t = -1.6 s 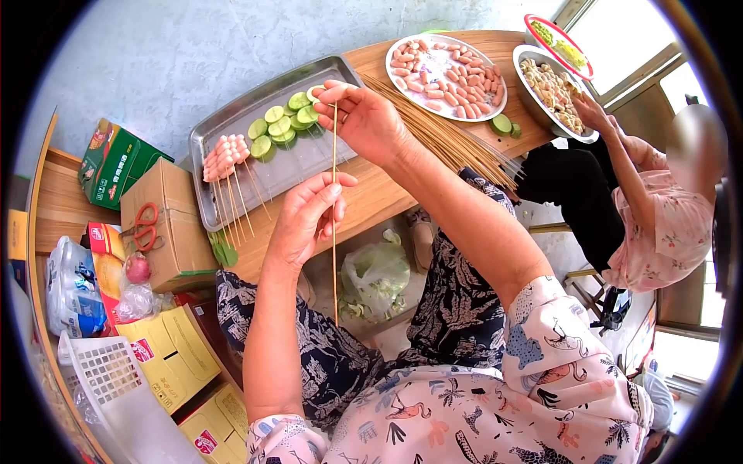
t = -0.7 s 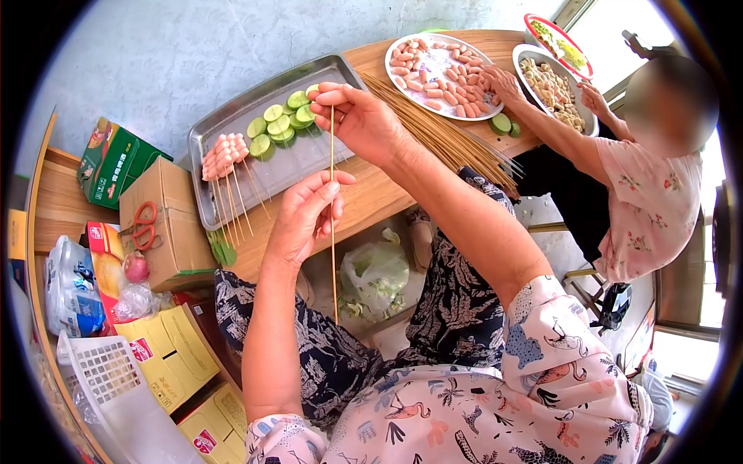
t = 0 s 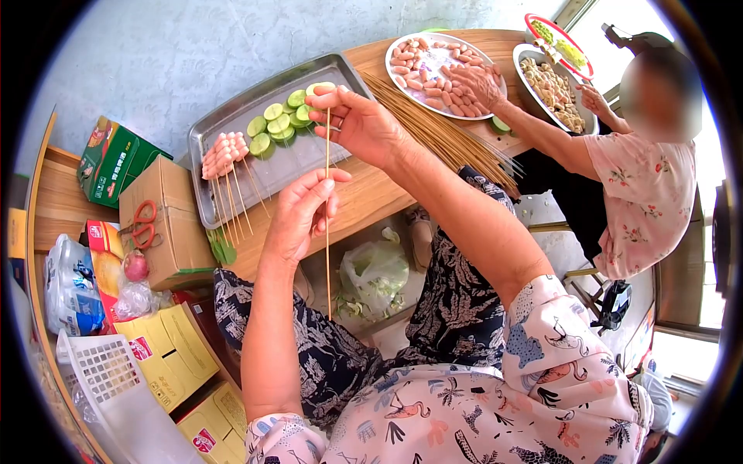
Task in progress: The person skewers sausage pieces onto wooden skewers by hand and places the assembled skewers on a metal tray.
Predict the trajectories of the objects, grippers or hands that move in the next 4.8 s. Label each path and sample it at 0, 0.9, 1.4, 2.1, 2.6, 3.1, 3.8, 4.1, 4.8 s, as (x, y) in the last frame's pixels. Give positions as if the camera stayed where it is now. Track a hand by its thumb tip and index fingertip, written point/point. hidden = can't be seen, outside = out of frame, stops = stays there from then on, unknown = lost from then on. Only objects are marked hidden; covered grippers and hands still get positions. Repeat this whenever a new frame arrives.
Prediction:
wooden skewer: (327, 209) (327, 207) (322, 209) (313, 206) (317, 198) (327, 193) (325, 198) (327, 205) (336, 205)
small pink sausage: (325, 100) (326, 102) (318, 116) (301, 148) (308, 150) (321, 151) (316, 148) (318, 153) (337, 163)
small pink sausage: hidden hidden hidden hidden hidden hidden (412, 78) (367, 104) (340, 100)
left hand: (331, 179)/(346, 180) (330, 178)/(345, 180) (324, 177)/(340, 175) (307, 169)/(322, 165) (316, 170)/(328, 166) (327, 170)/(340, 168) (324, 169)/(337, 167) (326, 175)/(340, 172) (342, 182)/(354, 182)
right hand: (341, 88)/(317, 90) (342, 89)/(316, 95) (331, 103)/(303, 113) (314, 129)/(296, 148) (424, 100)/(422, 97) (415, 93)/(418, 88) (410, 73)/(410, 72) (376, 99)/(365, 99) (348, 101)/(339, 84)

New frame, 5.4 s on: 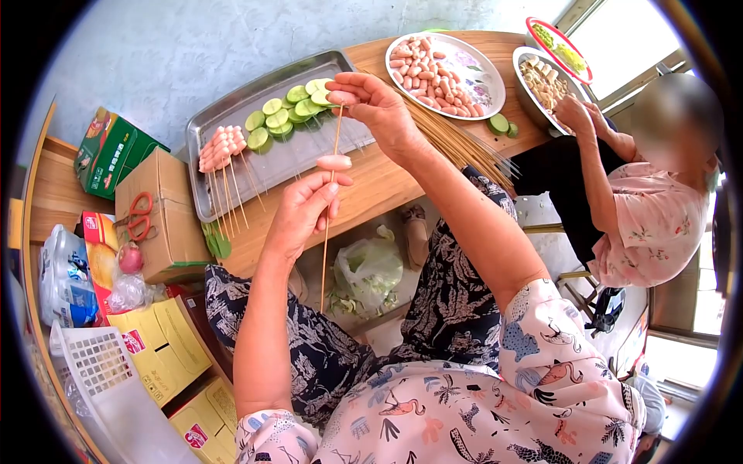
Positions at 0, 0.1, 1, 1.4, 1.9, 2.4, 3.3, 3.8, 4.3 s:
small pink sausage: (334, 162) (334, 163) (331, 163) (329, 161) (330, 161) (330, 163) (324, 161) (314, 156) (321, 155)
small pink sausage: (341, 97) (341, 98) (339, 104) (338, 103) (340, 100) (341, 105) (329, 125) (316, 140) (323, 139)
left hand: (336, 182)/(348, 182) (335, 182)/(348, 182) (333, 183)/(346, 182) (332, 180)/(345, 181) (331, 181)/(343, 178) (331, 182)/(343, 181) (329, 180)/(340, 179) (318, 176)/(332, 174) (324, 176)/(338, 175)
right hand: (345, 101)/(338, 77) (345, 103)/(337, 78) (354, 96)/(344, 77) (351, 96)/(334, 91) (346, 98)/(335, 104) (344, 103)/(340, 110) (330, 126)/(331, 133) (360, 99)/(351, 107) (436, 101)/(436, 96)

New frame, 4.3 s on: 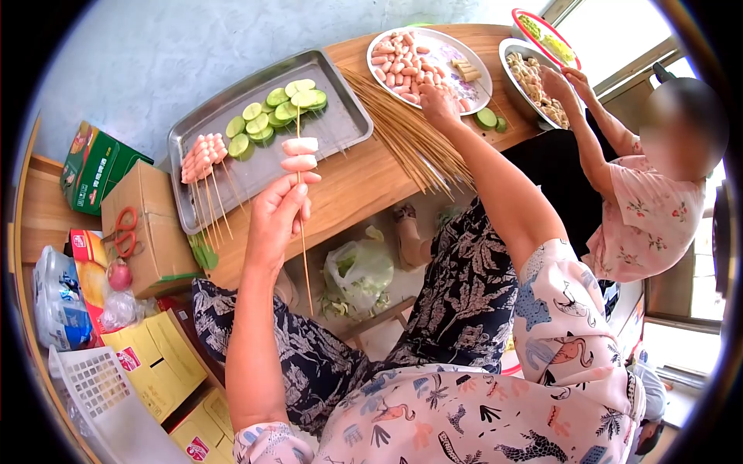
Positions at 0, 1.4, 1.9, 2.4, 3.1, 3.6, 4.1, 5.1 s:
small pink sausage: (298, 164) (313, 170) stops
small pink sausage: (300, 146) (315, 152) (319, 155) stops
small pink sausage: hidden (372, 90) (331, 102) (334, 104) (330, 106) (327, 108) (323, 113) (320, 115)
left hand: (302, 185)/(317, 182) (316, 191)/(329, 187) (317, 193)/(330, 191) stops
right hand: (420, 97)/(420, 92) (379, 84)/(370, 82) (341, 100)/(333, 91) (346, 98)/(333, 90) (342, 99)/(329, 90) (339, 101)/(326, 91) (336, 106)/(325, 95) (331, 106)/(305, 116)

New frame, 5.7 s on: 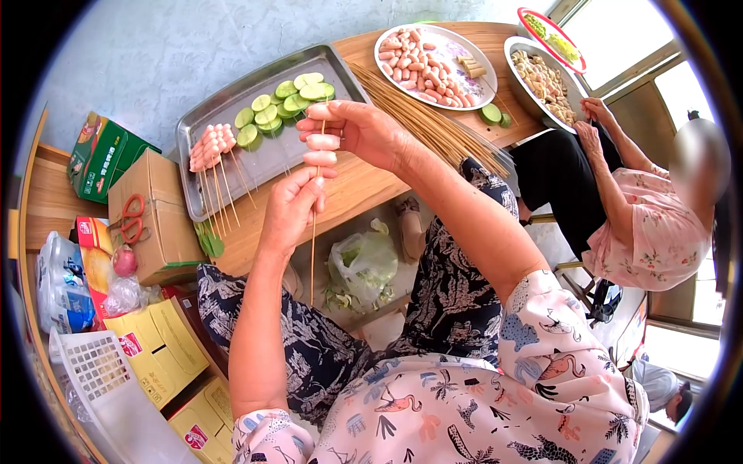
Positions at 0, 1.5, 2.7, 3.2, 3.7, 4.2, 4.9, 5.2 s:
small pink sausage: (319, 159) (309, 155) (306, 156) (316, 155) (318, 154) (325, 163) (332, 164) (334, 166)
small pink sausage: (323, 143) (309, 139) (308, 140) (317, 140) (319, 139) (328, 148) (336, 149) (339, 151)
small pink sausage: (323, 111) (308, 120) (307, 126) (318, 125) (319, 124) (330, 132) (338, 134) (340, 135)
small pink sausage: hidden hidden hidden hidden (439, 81) (367, 104) (346, 102) (346, 102)
left hand: (321, 178)/(334, 177) (314, 170)/(326, 174) (311, 172)/(323, 175) (319, 170)/(332, 174) (321, 171)/(333, 173) (328, 181)/(340, 183) (333, 181)/(345, 183) (336, 184)/(347, 185)
right hand: (332, 104)/(309, 116) (311, 133)/(297, 140) (369, 102)/(367, 100) (444, 98)/(447, 96) (436, 75)/(431, 76) (377, 97)/(366, 96) (355, 99)/(346, 85) (355, 97)/(346, 84)

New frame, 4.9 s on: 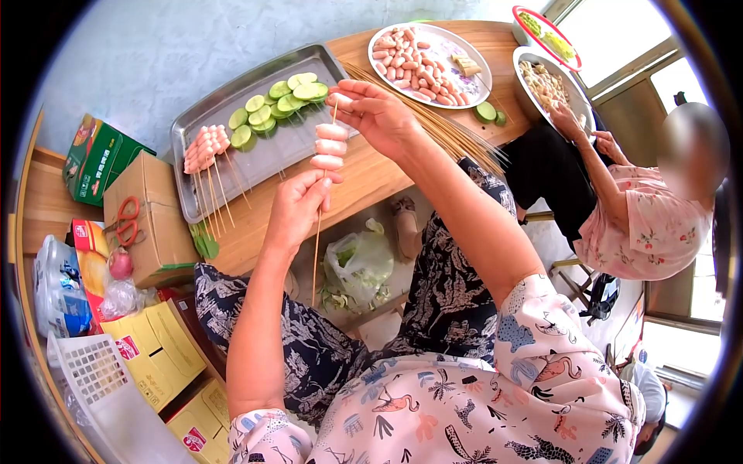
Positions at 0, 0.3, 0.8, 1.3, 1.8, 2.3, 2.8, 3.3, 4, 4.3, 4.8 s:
small pink sausage: (340, 101) (341, 101) (341, 99) (343, 99) (340, 104) (336, 103) (336, 99) (331, 107) (331, 109) (329, 112) (327, 117)
right hand: (350, 98)/(340, 84) (349, 96)/(340, 83) (345, 94)/(339, 81) (344, 94)/(342, 79) (343, 98)/(338, 81) (351, 91)/(341, 83) (343, 94)/(332, 93) (337, 102)/(326, 103) (335, 103)/(323, 111) (332, 106)/(321, 115) (331, 109)/(320, 120)

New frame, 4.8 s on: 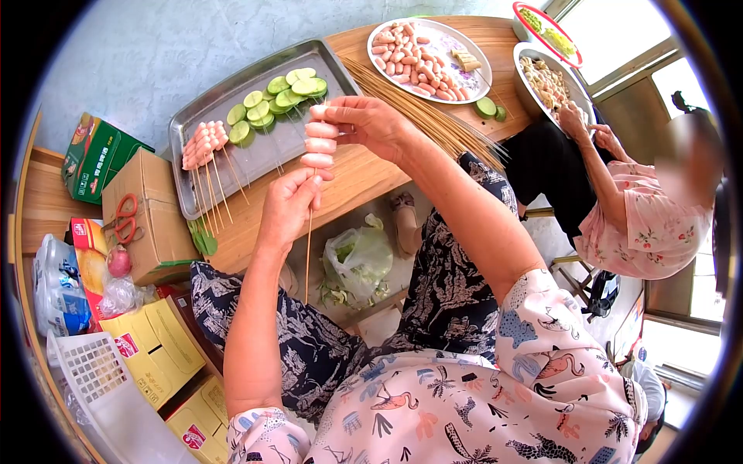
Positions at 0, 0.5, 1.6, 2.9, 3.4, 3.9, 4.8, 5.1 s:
wooden skewer: (311, 202) (279, 185) (176, 205) hidden hidden hidden hidden hidden
small pink sausage: (317, 160) (262, 141) (158, 182) hidden hidden hidden hidden hidden
small pink sausage: (320, 145) (257, 128) (154, 178) hidden hidden hidden hidden hidden
small pink sausage: (322, 130) (252, 115) (150, 174) hidden hidden hidden hidden hidden
small pink sausage: (324, 113) (247, 101) (145, 170) hidden hidden hidden hidden hidden
wooden skewer: hidden hidden hidden hidden hidden hidden (392, 162) (304, 176)
left hand: (320, 176)/(330, 179) (272, 156)/(285, 153) (175, 188)/(176, 175) (175, 177)/(183, 164) (212, 154)/(227, 146) (237, 142)/(254, 137) (275, 143)/(290, 137) (258, 136)/(272, 126)
right hand: (327, 104)/(317, 115) (317, 138)/(310, 156) (216, 205)/(214, 202) (335, 112)/(339, 120) (457, 167)/(461, 169) (426, 183)/(438, 178) (403, 180)/(405, 190) (358, 210)/(368, 218)

